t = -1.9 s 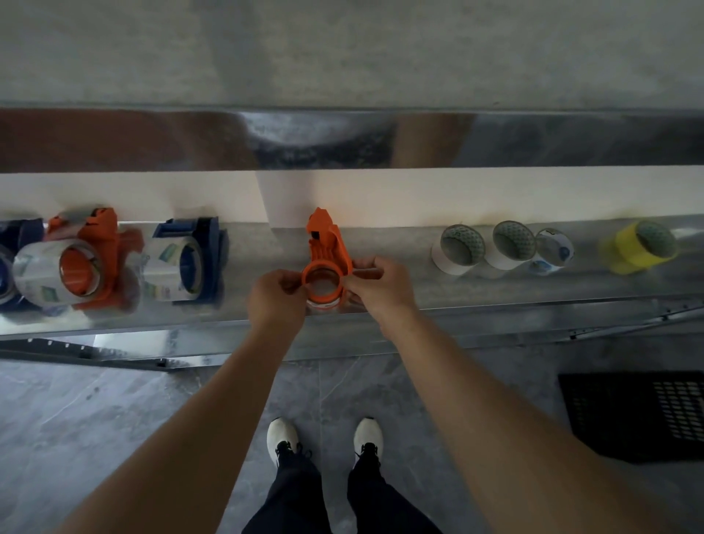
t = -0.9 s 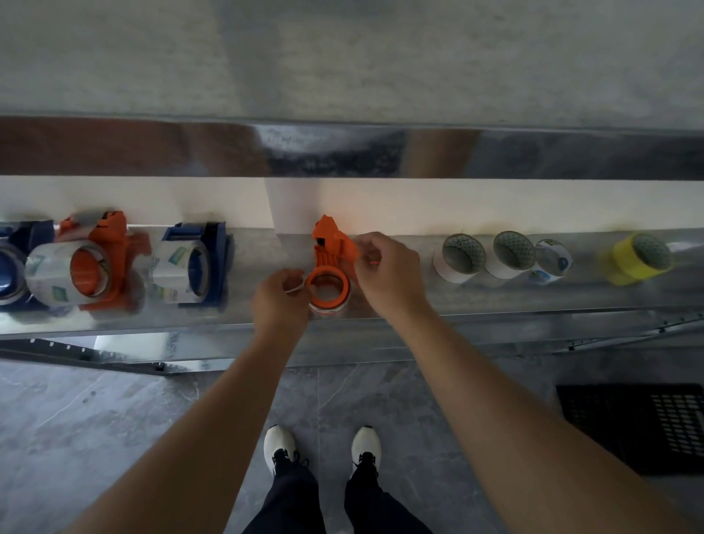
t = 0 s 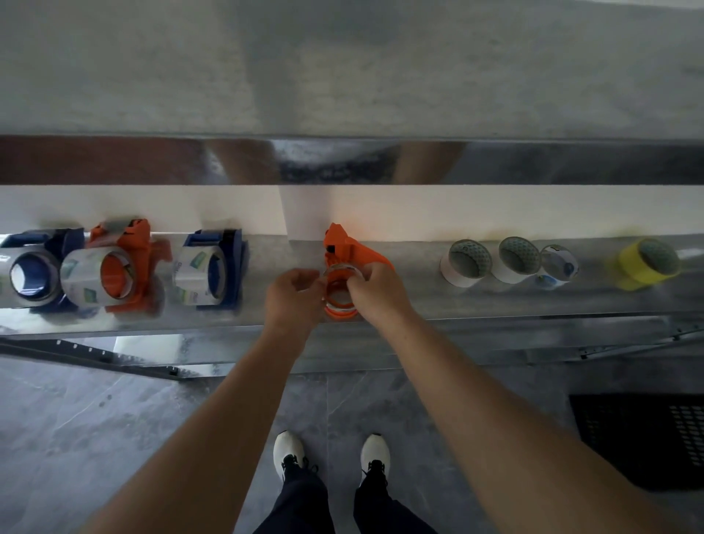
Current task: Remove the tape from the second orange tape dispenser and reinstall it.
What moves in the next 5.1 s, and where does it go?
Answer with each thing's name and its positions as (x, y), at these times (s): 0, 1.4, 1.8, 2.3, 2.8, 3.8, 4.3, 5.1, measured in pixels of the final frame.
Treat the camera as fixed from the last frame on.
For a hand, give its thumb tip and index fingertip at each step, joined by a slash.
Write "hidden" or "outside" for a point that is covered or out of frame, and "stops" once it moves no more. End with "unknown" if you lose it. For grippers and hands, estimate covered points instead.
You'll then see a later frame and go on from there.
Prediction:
clear tape roll: (342, 286) (401, 252) (498, 264) (632, 268) (660, 260) (619, 269) (606, 266) (603, 268)
left hand: (323, 277)/(318, 273) (348, 291)/(383, 261) (451, 298)/(482, 263) (616, 300)/(639, 271) (659, 281)/(694, 259) (638, 245)/(648, 258) (635, 250)/(630, 258) (679, 242)/(673, 245)
right hand: (353, 274)/(347, 281) (445, 282)/(442, 244) (575, 306)/(570, 263) outside outside (668, 267)/(651, 267) (655, 267)/(634, 275) outside/(692, 243)

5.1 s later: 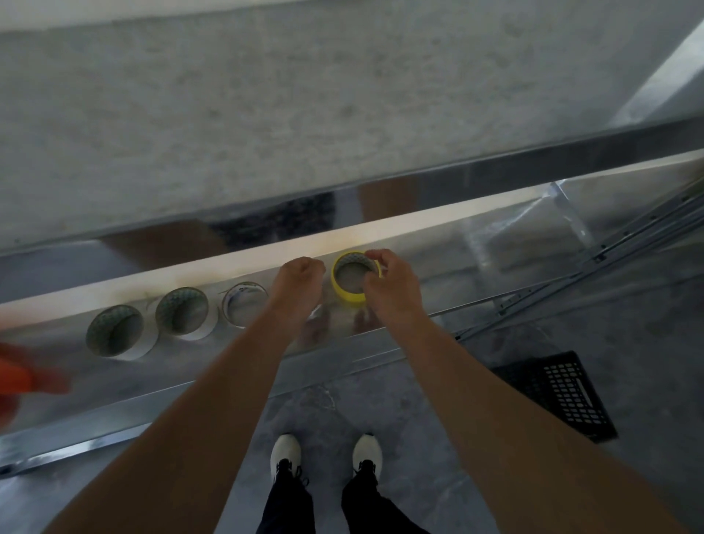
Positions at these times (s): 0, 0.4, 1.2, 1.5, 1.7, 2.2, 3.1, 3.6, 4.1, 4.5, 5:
yellow tape roll: (355, 276) (356, 277) (347, 253) (317, 264) (275, 290) (112, 371) outside outside outside outside outside
left hand: (322, 268)/(328, 269) (334, 274)/(341, 284) (312, 276)/(324, 257) (279, 294)/(283, 265) (209, 345)/(224, 301) outside outside outside outside outside outside
right hand: (369, 276)/(365, 257) (371, 285)/(372, 260) (376, 243)/(379, 249) (342, 256)/(343, 255) (293, 297)/(277, 270) (68, 431)/(70, 386) outside outside outside outside outside

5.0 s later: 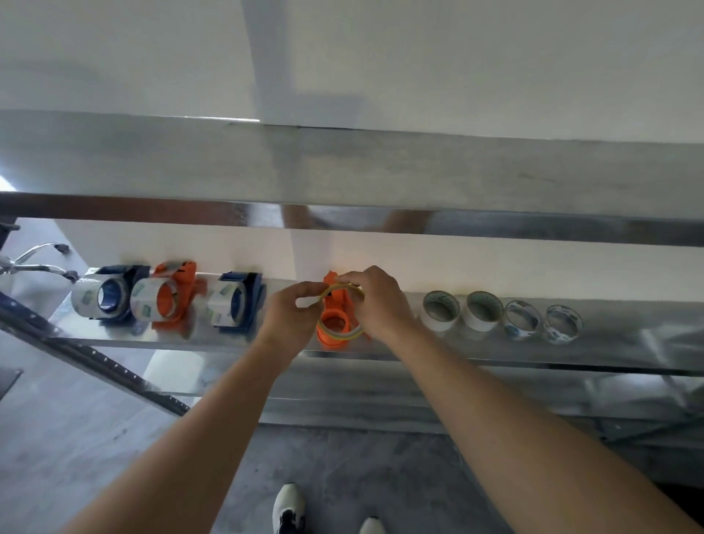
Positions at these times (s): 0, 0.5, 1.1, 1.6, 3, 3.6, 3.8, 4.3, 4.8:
yellow tape roll: (341, 312) (330, 311) (332, 321) (331, 323) (331, 324) (330, 322) (322, 320) (323, 324) (324, 326)
left hand: (320, 303)/(327, 288) (322, 319)/(317, 305) (322, 321)/(322, 312) (320, 319)/(320, 312) (317, 325)/(321, 320) (319, 315)/(316, 313) (321, 314)/(315, 307) (332, 332)/(317, 316) (333, 334)/(321, 323)
right hand: (349, 285)/(336, 277) (338, 301)/(329, 286) (341, 317)/(328, 294) (340, 309)/(331, 295) (354, 310)/(352, 304) (356, 318)/(356, 310) (347, 318)/(348, 314) (331, 301)/(334, 304) (337, 300)/(337, 307)

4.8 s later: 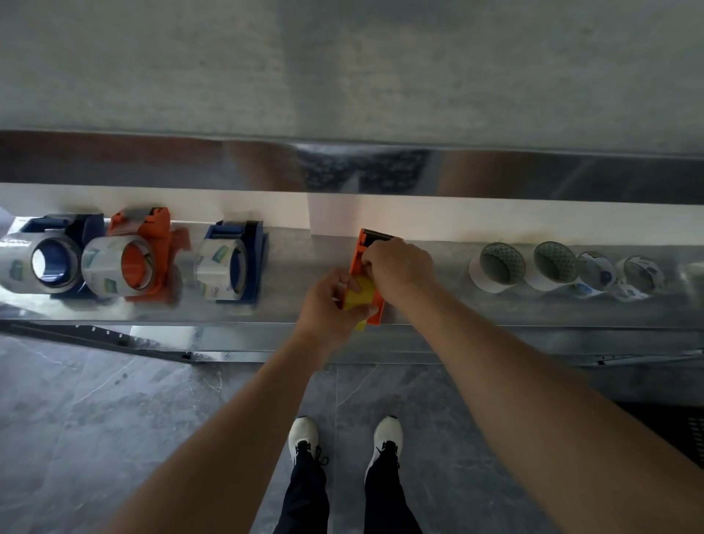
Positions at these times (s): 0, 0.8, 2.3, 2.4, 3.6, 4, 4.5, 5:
orange tape dispenser: (368, 275) (367, 273) (359, 276) (359, 277) (348, 278) (347, 280) (350, 282) (351, 286)
yellow tape roll: (360, 297) (359, 305) (351, 307) (351, 308) (345, 312) (342, 314) (340, 318) (338, 321)
left hand: (373, 308)/(356, 295) (365, 316)/(346, 290) (355, 314)/(353, 301) (355, 318)/(352, 301) (350, 297)/(350, 298) (351, 301)/(348, 299) (345, 316)/(350, 304) (339, 330)/(343, 312)
right hand: (374, 262)/(373, 270) (373, 261)/(376, 271) (362, 254)/(360, 264) (361, 253)/(358, 264) (358, 222)/(356, 227) (348, 216)/(351, 221) (356, 210)/(360, 219) (359, 218)/(365, 229)

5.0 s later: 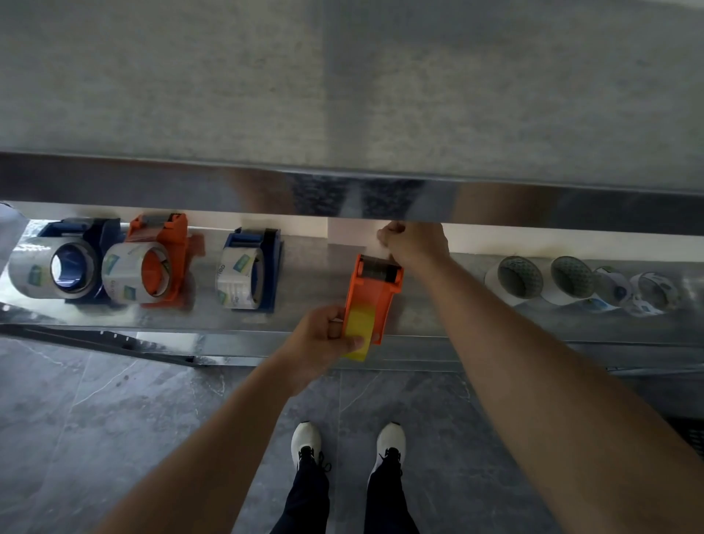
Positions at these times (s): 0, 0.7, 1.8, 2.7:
orange tape dispenser: (372, 298) (364, 297) (359, 276) (361, 275)
yellow tape roll: (359, 334) (347, 332) (352, 304) (352, 293)
left hand: (360, 342)/(363, 324) (349, 342)/(355, 321) (357, 299)/(363, 291) (358, 274)/(356, 282)
right hand: (380, 230)/(385, 240) (369, 278)/(377, 278) (390, 231)/(366, 253) (404, 238)/(389, 257)

